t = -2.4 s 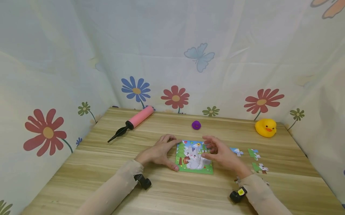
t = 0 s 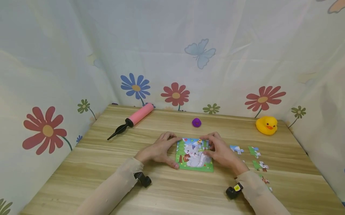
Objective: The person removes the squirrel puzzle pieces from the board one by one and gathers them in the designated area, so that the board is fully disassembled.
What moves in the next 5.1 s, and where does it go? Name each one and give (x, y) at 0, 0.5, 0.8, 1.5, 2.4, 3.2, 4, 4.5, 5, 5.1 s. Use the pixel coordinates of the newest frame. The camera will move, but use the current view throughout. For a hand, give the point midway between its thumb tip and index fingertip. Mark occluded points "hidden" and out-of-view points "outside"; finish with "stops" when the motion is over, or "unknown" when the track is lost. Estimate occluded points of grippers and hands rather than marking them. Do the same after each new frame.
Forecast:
puzzle piece with sky and trees: (204, 145) (204, 145) (204, 144) (204, 144) (206, 141) (220, 132) (221, 143) (219, 147) stops
right hand: (198, 144) (198, 144) (198, 144) (197, 144) (201, 140) (214, 131) (215, 142) (214, 145) stops

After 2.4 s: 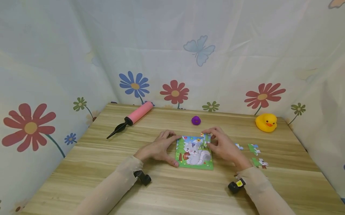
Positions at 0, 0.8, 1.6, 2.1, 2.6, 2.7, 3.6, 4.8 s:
puzzle piece with sky and trees: (205, 139) (219, 130) (220, 141) (219, 145) stops
right hand: (201, 138) (213, 129) (215, 140) (214, 143) (213, 144) (213, 144) (213, 144) (208, 130)

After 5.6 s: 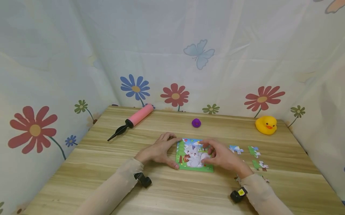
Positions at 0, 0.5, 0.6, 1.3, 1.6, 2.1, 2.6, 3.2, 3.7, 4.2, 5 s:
puzzle piece with squirrel tail top: (204, 154) (204, 154) (204, 154) (204, 154) (204, 153) (204, 154) (203, 153) (211, 144) (223, 144) (224, 153) (222, 162)
right hand: (197, 150) (196, 154) (197, 154) (197, 154) (197, 152) (197, 153) (198, 152) (205, 142) (216, 142) (218, 152) (216, 160)

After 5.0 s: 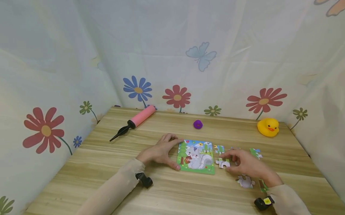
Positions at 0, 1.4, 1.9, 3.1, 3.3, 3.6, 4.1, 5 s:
right hand: (218, 162) (220, 157) (217, 144) (203, 156) (203, 158) (202, 160) stops

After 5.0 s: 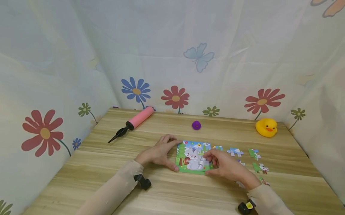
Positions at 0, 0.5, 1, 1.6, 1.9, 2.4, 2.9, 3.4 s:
puzzle corner piece with grass and tail base: (204, 165) (205, 163) (217, 151) (230, 160) (229, 170) (226, 178) (225, 181) hidden
right hand: (200, 163) (200, 162) (211, 150) (224, 159) (224, 169) (220, 176) (218, 178) unknown

